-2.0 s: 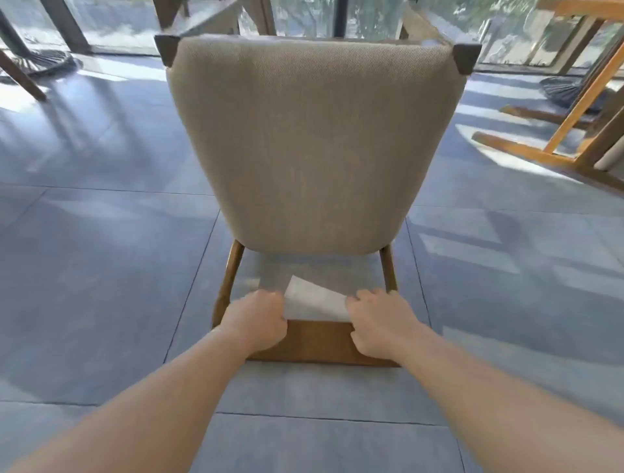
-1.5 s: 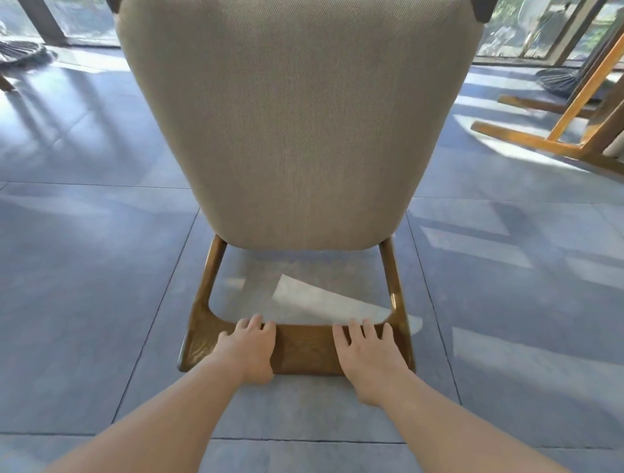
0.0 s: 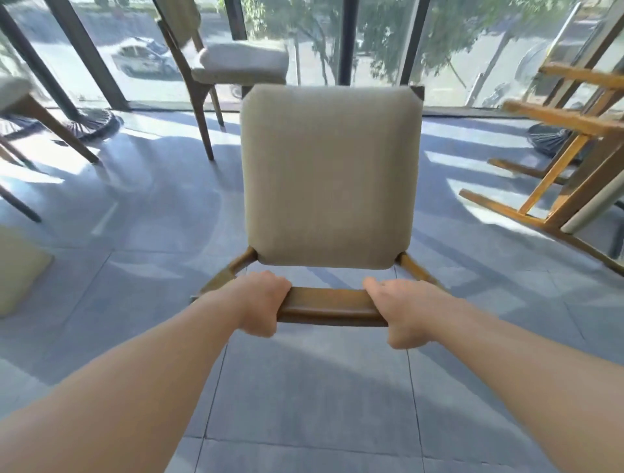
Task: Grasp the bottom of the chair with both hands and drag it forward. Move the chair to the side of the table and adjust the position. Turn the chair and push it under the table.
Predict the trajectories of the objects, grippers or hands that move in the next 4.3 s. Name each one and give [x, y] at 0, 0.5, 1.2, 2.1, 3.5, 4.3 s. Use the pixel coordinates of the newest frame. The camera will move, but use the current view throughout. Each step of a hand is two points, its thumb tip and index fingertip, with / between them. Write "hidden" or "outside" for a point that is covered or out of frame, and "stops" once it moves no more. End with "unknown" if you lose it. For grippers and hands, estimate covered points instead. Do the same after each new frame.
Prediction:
wooden chair with beige seat: [331, 200] [332, 163] [333, 138] [350, 105] [337, 99] [337, 99]
left hand: [264, 316]/[275, 306] [277, 175]/[281, 175] [294, 85]/[298, 81] [334, 43]/[340, 47] outside outside
right hand: [396, 328]/[381, 305] [406, 179]/[397, 175] [407, 84]/[393, 87] [426, 37]/[418, 42] outside outside

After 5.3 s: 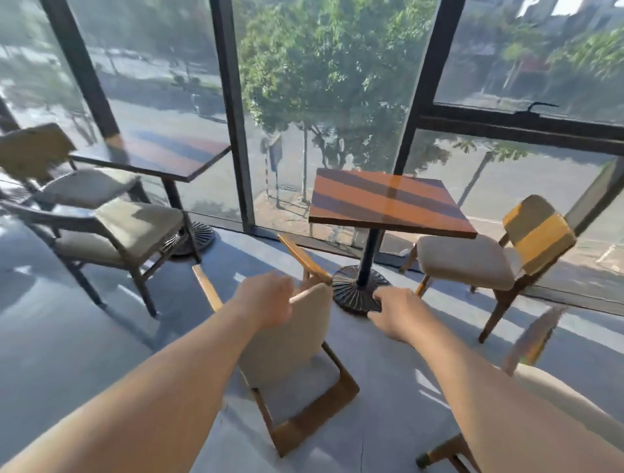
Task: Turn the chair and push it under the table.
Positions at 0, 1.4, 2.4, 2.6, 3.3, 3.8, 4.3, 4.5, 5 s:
wooden chair with beige seat: [288, 346] [277, 330] [273, 304] [270, 298] [252, 270] [239, 240] [244, 214] [245, 208] [244, 195]
left hand: [282, 298]/[283, 296] [303, 418]/[298, 415] [309, 396]/[294, 378] [286, 372]/[280, 363] [241, 291]/[238, 296] [225, 251]/[224, 255] [259, 212]/[258, 216] [267, 202]/[265, 206] [269, 187]/[262, 192]
right hand: [369, 313]/[375, 307] [345, 416]/[325, 388] [345, 361]/[336, 356] [332, 341]/[324, 336] [292, 273]/[290, 279] [271, 235]/[270, 239] [289, 198]/[287, 202] [289, 189]/[287, 192] [285, 176]/[281, 180]

